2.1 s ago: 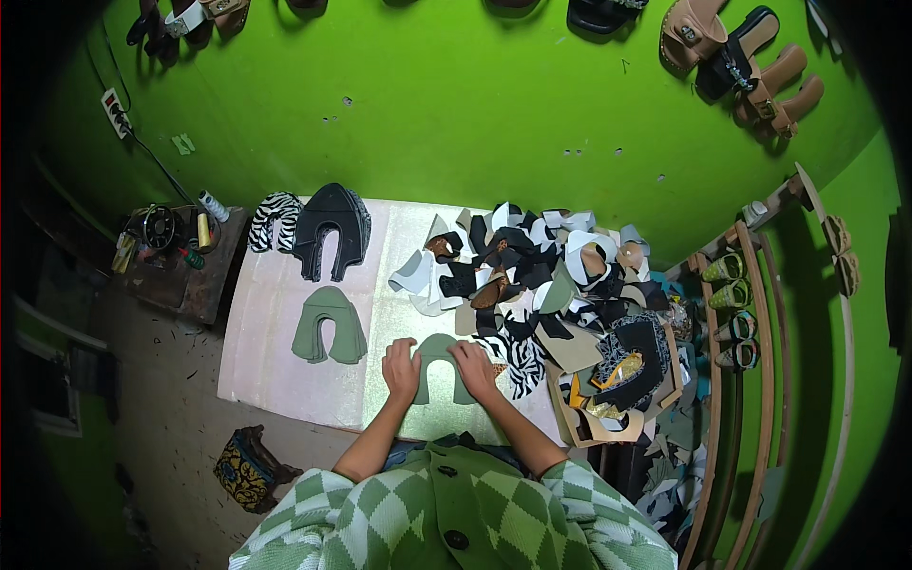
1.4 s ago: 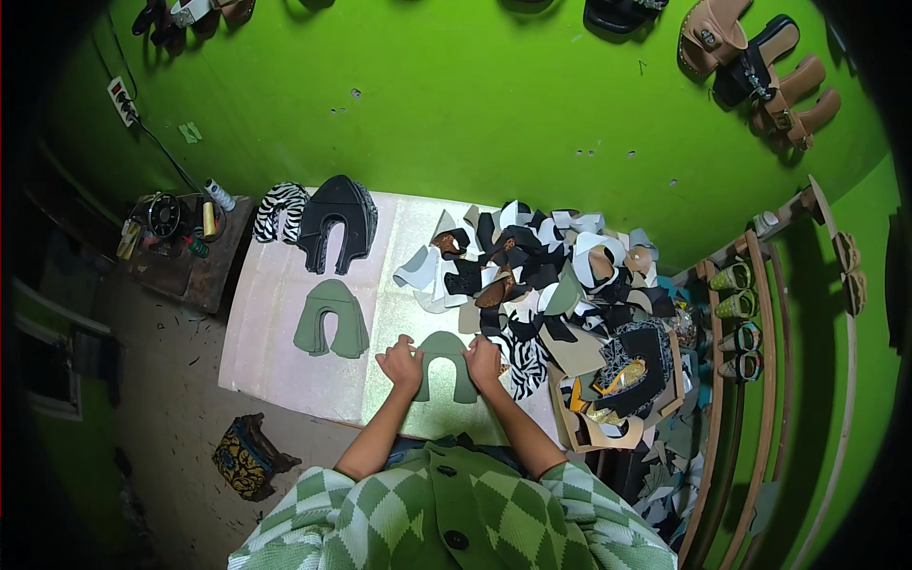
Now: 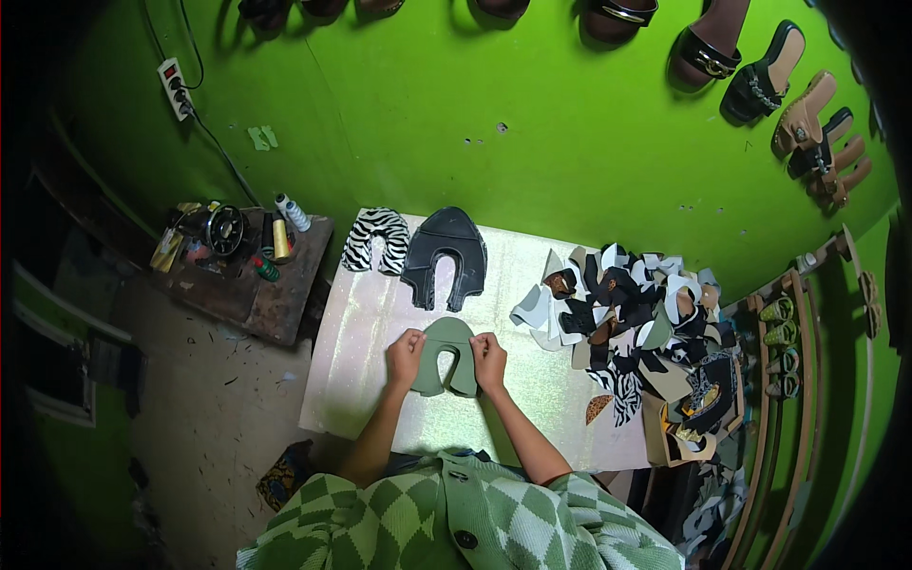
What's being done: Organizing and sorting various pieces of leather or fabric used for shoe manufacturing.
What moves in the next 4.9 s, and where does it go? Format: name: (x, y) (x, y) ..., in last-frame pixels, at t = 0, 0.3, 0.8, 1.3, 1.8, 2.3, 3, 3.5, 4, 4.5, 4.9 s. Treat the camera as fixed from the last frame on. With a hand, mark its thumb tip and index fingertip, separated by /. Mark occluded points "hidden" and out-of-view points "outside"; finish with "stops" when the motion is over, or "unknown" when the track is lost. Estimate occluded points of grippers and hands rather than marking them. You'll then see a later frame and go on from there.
olive green U-shaped leather piece: (657, 331) (657, 331) (657, 331) (657, 331) (657, 331) (643, 342) (687, 346) (746, 351) (714, 415) (652, 411) (695, 422)
left hand: (422, 338)/(421, 337) (427, 339)/(423, 339) (437, 361)/(433, 336) (440, 365)/(433, 336) (492, 361)/(496, 348) (578, 367)/(584, 356) (610, 362)/(618, 345) (636, 360)/(628, 321) (558, 396)/(567, 403) (517, 394)/(508, 386) (508, 400)/(499, 388)
right hand: (474, 338)/(477, 340) (474, 341)/(480, 342) (461, 364)/(463, 340) (453, 366)/(459, 339) (606, 352)/(613, 336) (628, 356)/(635, 341) (700, 339)/(702, 332) (661, 349)/(653, 345) (599, 394)/(589, 394) (580, 388)/(581, 378) (627, 359)/(623, 352)

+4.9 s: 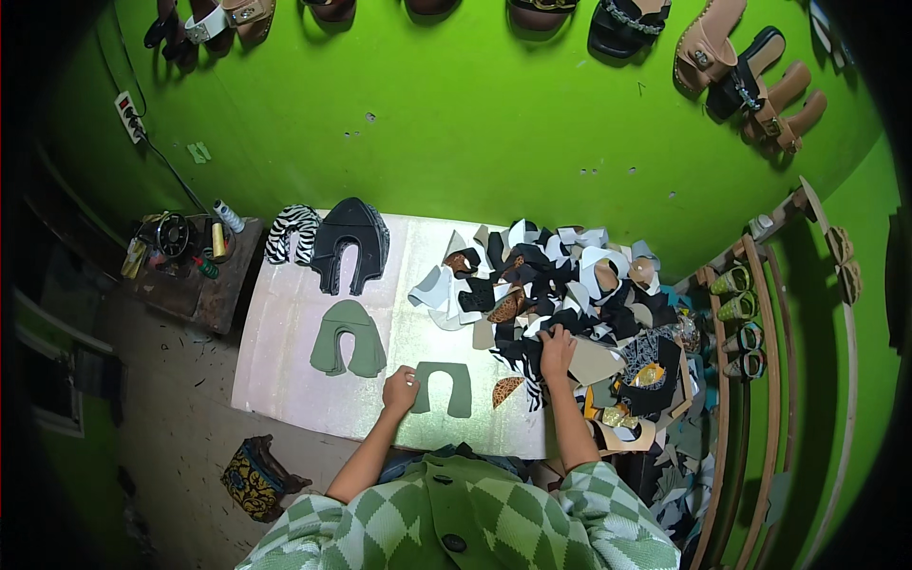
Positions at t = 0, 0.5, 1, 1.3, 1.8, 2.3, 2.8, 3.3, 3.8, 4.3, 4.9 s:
olive green toe cap piece: hidden (544, 340) (467, 367) (447, 358) (439, 357) stops
left hand: (420, 383)/(411, 371) (414, 376)/(404, 364) (445, 360)/(446, 354) (439, 356)/(439, 349) (422, 359)/(418, 351) (421, 362)/(413, 357) (421, 363)/(413, 358) (421, 367)/(419, 361) (426, 385)/(428, 370) (422, 369)/(415, 364) (418, 372)/(411, 368)
right hand: (547, 340)/(542, 333) (546, 340)/(546, 337) (476, 364)/(475, 358) (454, 360)/(450, 337) (457, 362)/(463, 349) (459, 361)/(466, 351) (459, 362)/(466, 352) (460, 367)/(458, 356) (471, 380)/(454, 368) (459, 367)/(468, 364) (458, 368)/(463, 368)

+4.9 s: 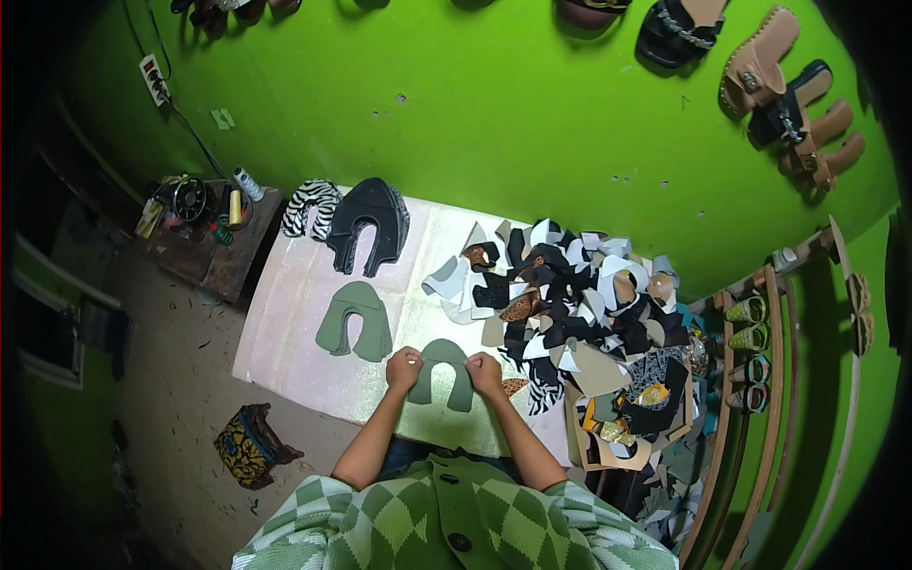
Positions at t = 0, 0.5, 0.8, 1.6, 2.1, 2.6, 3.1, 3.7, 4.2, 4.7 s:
olive green U-shaped leather piece: (443, 361) (360, 333) (327, 300) (344, 302) (349, 303) (360, 309) stops
olive green toe cap piece: (443, 349) (397, 324) (367, 294) stops
left hand: (424, 360)/(417, 356) (374, 338)/(373, 334) (349, 306)/(349, 303) (351, 310)/(347, 304) (341, 309)/(338, 302) (365, 336)/(360, 307) (353, 325)/(353, 300) (406, 340)/(409, 323) (480, 336)/(472, 300) (481, 306)/(481, 305)
right hand: (464, 361)/(470, 362) (423, 336)/(424, 335) (391, 308)/(394, 310) (391, 311)/(400, 313) (390, 315)/(395, 302) (369, 332)/(376, 306) (396, 326)/(399, 306) (501, 327)/(510, 320) (513, 314)/(503, 317) (535, 313)/(528, 312)

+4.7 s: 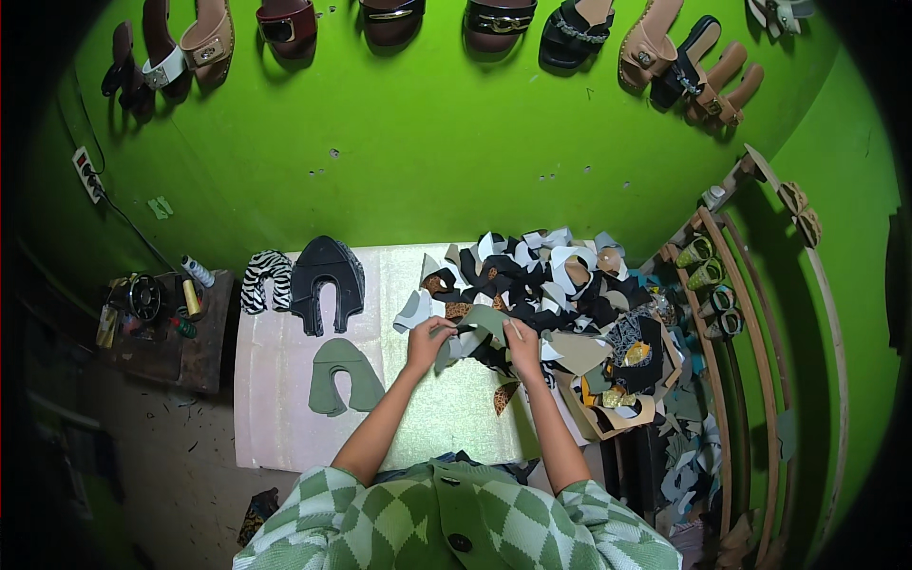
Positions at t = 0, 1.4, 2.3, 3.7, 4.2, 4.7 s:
olive green U-shaped leather piece: (480, 325) (446, 391) stops
olive green toe cap piece: hidden hidden hidden (498, 345) (445, 361) (450, 365)
left hand: (453, 328)/(451, 328) (427, 386)/(425, 383) (421, 334)/(420, 316) (440, 344)/(430, 331) (440, 360)/(446, 354) (438, 374)/(435, 361)
right hand: (504, 319)/(497, 320) (465, 387)/(466, 380) (490, 295)/(499, 275) (500, 347)/(508, 334) (451, 370)/(449, 354) (458, 363)/(453, 366)

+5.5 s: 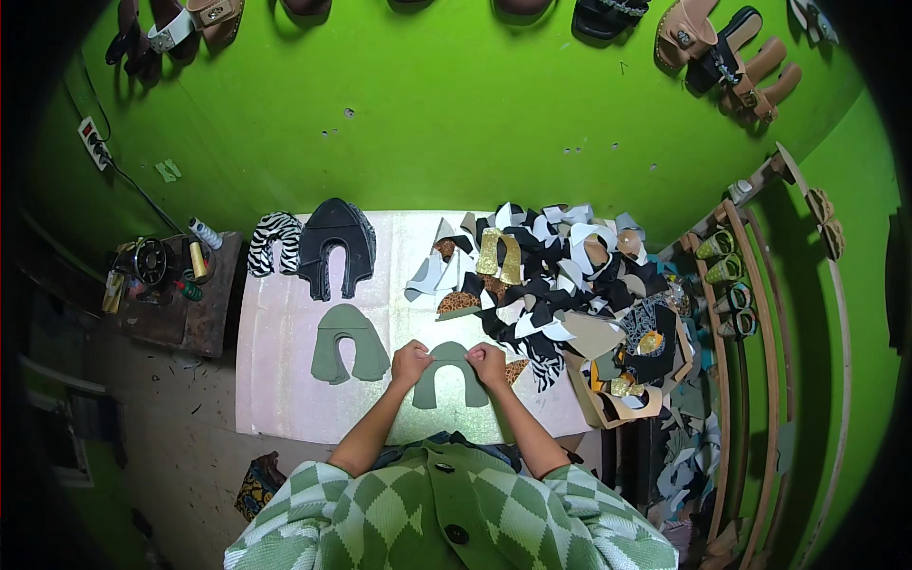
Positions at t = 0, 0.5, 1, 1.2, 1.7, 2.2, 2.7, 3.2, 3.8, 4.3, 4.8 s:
olive green U-shaped leather piece: (449, 365) (449, 365) (449, 365) (449, 365) (449, 365) (449, 365) (449, 362) (438, 351) (347, 331) stops
olive green toe cap piece: (449, 351) (447, 351) (448, 352) (446, 351) (448, 352) (448, 352) (448, 351) (440, 340) (346, 316) stops
left hand: (433, 359)/(425, 352) (429, 360)/(418, 353) (428, 359)/(418, 353) (428, 362)/(421, 355) (428, 379)/(431, 360) (428, 380)/(431, 360) (426, 358)/(420, 351) (414, 353)/(410, 351) (330, 328)/(327, 325) (323, 337)/(318, 323) (352, 356)/(341, 328)
right hand: (465, 356)/(471, 355) (465, 355)/(471, 355) (466, 356)/(471, 355) (467, 358)/(469, 352) (464, 376)/(447, 357) (482, 375)/(468, 361) (476, 361)/(483, 353) (465, 348)/(465, 347) (374, 328)/(379, 329) (370, 341)/(367, 326) (358, 351)/(358, 323)

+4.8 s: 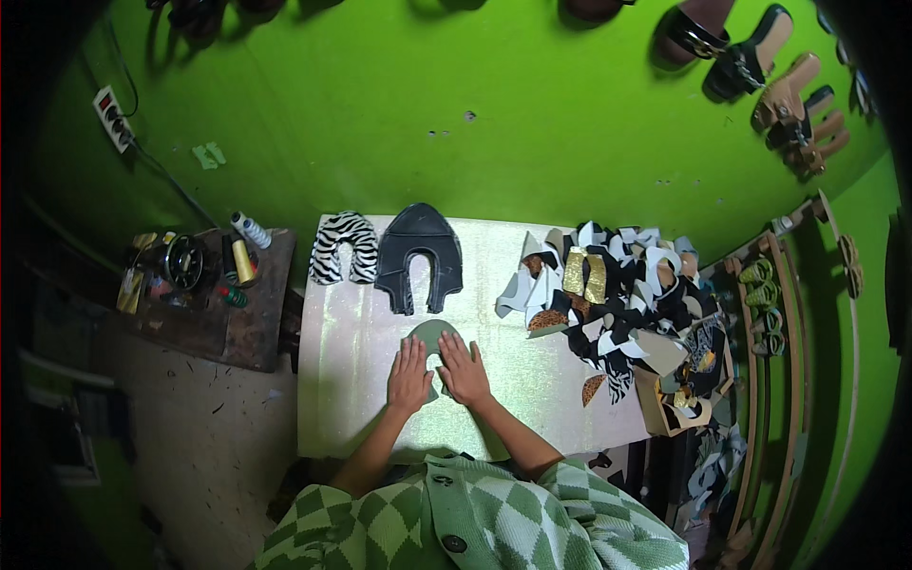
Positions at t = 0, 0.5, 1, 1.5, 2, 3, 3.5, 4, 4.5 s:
black leather scrap: hidden (617, 327) (637, 330) (629, 324) (653, 328) stops
black and white leather piece: hidden hidden hidden hidden (592, 313) (609, 297) stops
tan leather piece: hidden hidden (670, 275) (670, 275) (670, 275) (670, 275) (647, 255) (605, 265) (605, 265)
small grey-green leather piece: hidden hidden hidden hidden hidden hidden hidden (647, 277) (626, 325)
left hand: (432, 373)/(421, 343) (433, 365)/(430, 345) (523, 366)/(529, 356) (564, 363)/(565, 349) (566, 372)/(562, 348) (540, 353)/(536, 328) (532, 353)/(528, 329) (532, 360)/(528, 338) (584, 341)/(580, 327)
right hand: (441, 368)/(442, 339) (489, 356)/(483, 340) (616, 340)/(629, 322) (595, 335)/(601, 321) (592, 328)/(593, 316) (619, 300)/(619, 285) (647, 262)/(647, 253) (648, 300)/(653, 283) (636, 314)/(629, 306)

